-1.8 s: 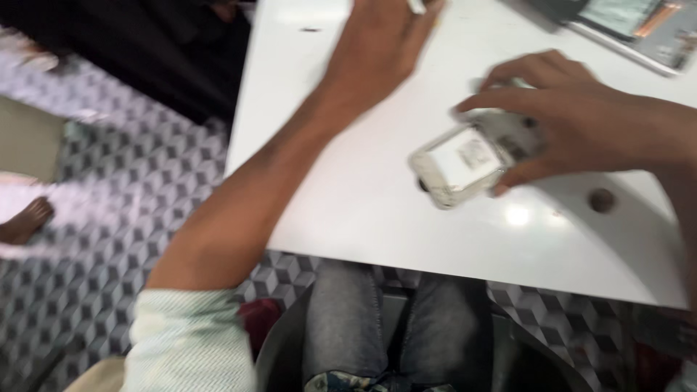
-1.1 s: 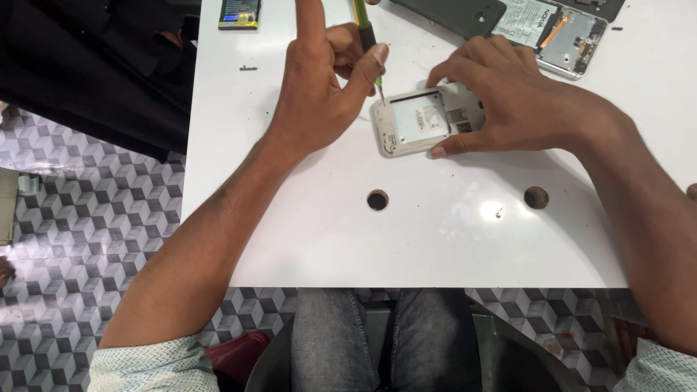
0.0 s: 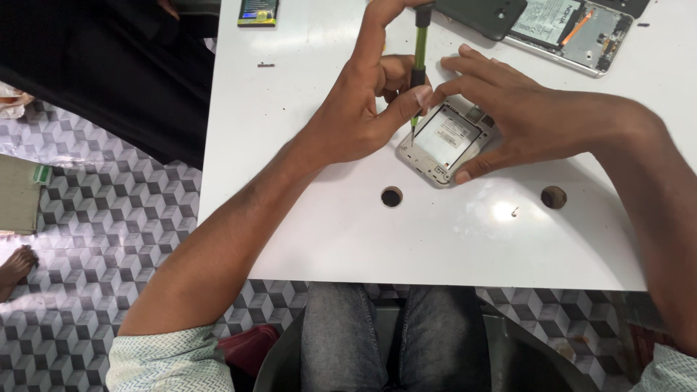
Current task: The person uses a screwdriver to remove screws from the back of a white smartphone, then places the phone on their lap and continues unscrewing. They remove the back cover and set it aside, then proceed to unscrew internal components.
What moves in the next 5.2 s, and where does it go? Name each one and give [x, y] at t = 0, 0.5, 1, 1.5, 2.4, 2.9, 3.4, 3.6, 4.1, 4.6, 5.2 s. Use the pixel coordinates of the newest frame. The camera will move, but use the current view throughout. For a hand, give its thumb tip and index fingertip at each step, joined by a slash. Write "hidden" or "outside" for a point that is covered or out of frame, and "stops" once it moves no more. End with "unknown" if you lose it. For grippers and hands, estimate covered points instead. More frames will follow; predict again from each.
white smartphone: [452, 133] [452, 133] [452, 134] [454, 134] [454, 137] [456, 137] [456, 137] [456, 138] [456, 139] [459, 134] [464, 120]
green and black screwdriver: [419, 65] [428, 81] [431, 87] [437, 90] [434, 98] [439, 96] [442, 95] [444, 97] [451, 96] [409, 68] [413, 66]
left hand: [425, 95]/[409, 7] [429, 102]/[420, 17] [418, 108]/[422, 33] [422, 115]/[431, 32] [420, 113]/[420, 26] [422, 120]/[425, 20] [427, 124]/[423, 19] [429, 123]/[430, 20] [426, 126]/[429, 28] [407, 56]/[405, 56] [412, 53]/[410, 49]
right hand: [466, 184]/[437, 96] [463, 184]/[436, 92] [464, 185]/[441, 99] [460, 189]/[437, 102] [466, 185]/[440, 106] [467, 189]/[443, 114] [463, 188]/[436, 101] [467, 186]/[445, 105] [472, 188]/[449, 96] [466, 186]/[450, 101] [455, 169]/[453, 90]

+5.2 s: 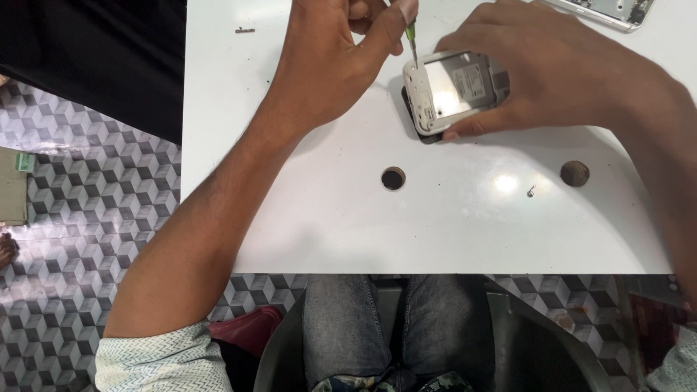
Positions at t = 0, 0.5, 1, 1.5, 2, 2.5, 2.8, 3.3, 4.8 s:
white smartphone: [468, 87] [474, 58] [471, 82] [498, 110] [510, 120] [496, 114] [493, 151] [440, 280] outside
green and black screwdriver: [409, 24] [396, 16] [382, 8] [377, 11] [381, 9] outside [363, 70] [376, 263] outside
right hand: [458, 143]/[456, 52] [457, 108]/[442, 16] [479, 130]/[471, 44] [519, 150]/[499, 61] [513, 165]/[496, 62] [486, 163]/[469, 77] [480, 201]/[450, 107] [469, 314]/[401, 229] outside

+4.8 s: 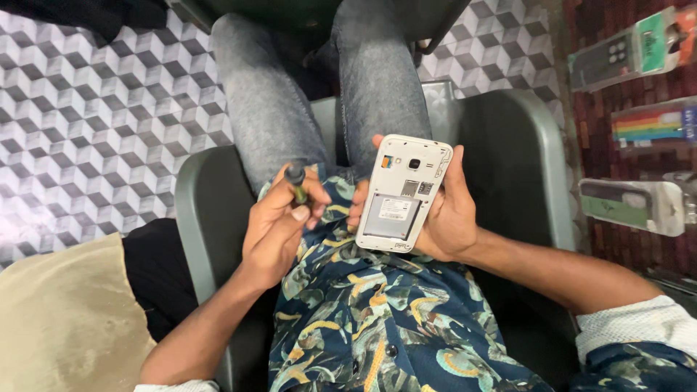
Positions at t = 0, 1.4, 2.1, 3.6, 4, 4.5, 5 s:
white smartphone: [404, 194] [395, 223] [393, 228] [394, 229] stops
green and black screwdriver: [298, 191] [309, 178] [320, 181] [339, 199] [357, 218] [354, 218] [348, 217]
left hand: [306, 209]/[324, 199] [324, 187]/[263, 173] [340, 192]/[284, 179] [365, 200]/[323, 195] [350, 237]/[373, 191] [346, 238]/[369, 196] [349, 234]/[356, 197]
right hand: [464, 145]/[374, 141] [442, 167]/[369, 166] [442, 165]/[363, 172] [443, 167]/[365, 173] [442, 167]/[365, 171] [445, 170]/[364, 173] [442, 174]/[363, 180]

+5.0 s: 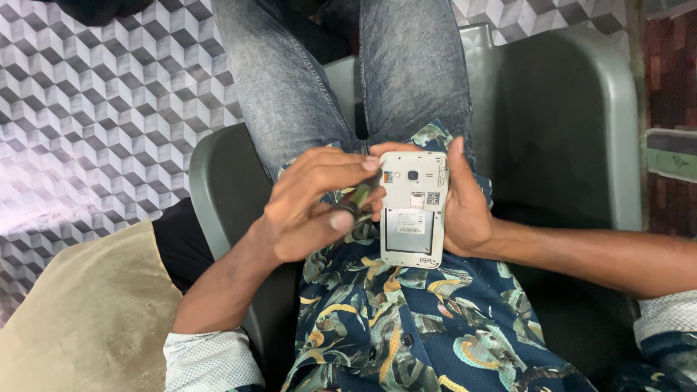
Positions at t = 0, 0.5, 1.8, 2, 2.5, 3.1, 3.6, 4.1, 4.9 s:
green and black screwdriver: [358, 196] [353, 194] [352, 208] [349, 200] [352, 204] [351, 200] [354, 213] [355, 214] [351, 217]
left hand: [362, 214]/[364, 174] [389, 195]/[360, 191] [362, 212]/[364, 177] [357, 197]/[347, 194] [367, 201]/[353, 196] [366, 201]/[350, 196] [365, 219]/[336, 227] [335, 243]/[348, 227] [348, 241]/[354, 202]

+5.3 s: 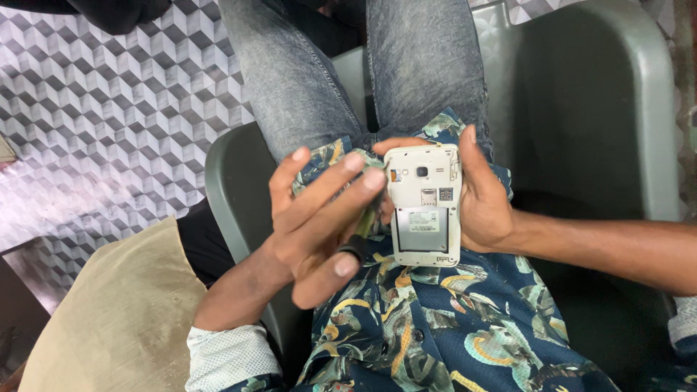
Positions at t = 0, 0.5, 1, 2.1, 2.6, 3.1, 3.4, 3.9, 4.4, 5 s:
green and black screwdriver: [366, 220] [364, 212] [357, 214] [378, 210] [371, 210] [361, 206] [357, 209] [354, 211] [360, 210] [360, 211]
left hand: [386, 212]/[351, 237] [380, 207]/[332, 245] [387, 201]/[326, 244] [392, 211]/[366, 230] [391, 202]/[358, 227] [365, 214]/[345, 224] [379, 203]/[329, 240] [367, 222]/[337, 228] [364, 230]/[345, 219] [372, 227]/[344, 232]

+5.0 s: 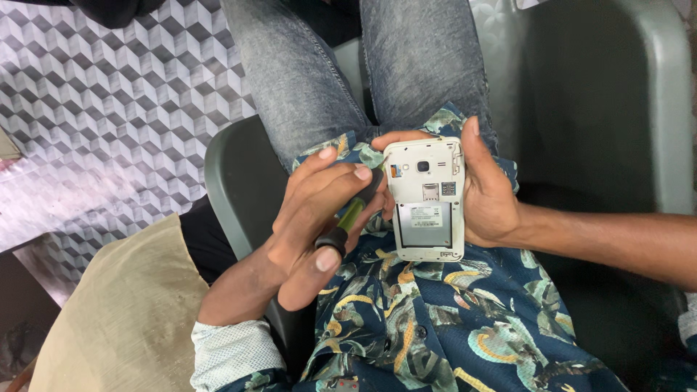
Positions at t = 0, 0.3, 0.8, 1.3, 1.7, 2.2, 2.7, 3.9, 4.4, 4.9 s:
green and black screwdriver: [354, 210] [365, 218] [366, 220] [349, 215] [352, 217] [349, 219] [339, 220] [358, 210] [374, 214] [365, 210]
left hand: [367, 225]/[337, 234] [376, 237]/[342, 259] [380, 219]/[352, 236] [334, 242]/[353, 176] [328, 250]/[346, 183] [317, 262]/[343, 187] [310, 253]/[335, 187] [391, 190]/[332, 242] [382, 222]/[364, 239] [395, 195]/[342, 243]
right hand: [474, 117]/[377, 147] [472, 118]/[377, 147] [476, 120]/[377, 150] [474, 122]/[376, 154] [474, 124]/[376, 154] [472, 121]/[377, 156] [416, 174]/[389, 168] [409, 190]/[390, 178] stops

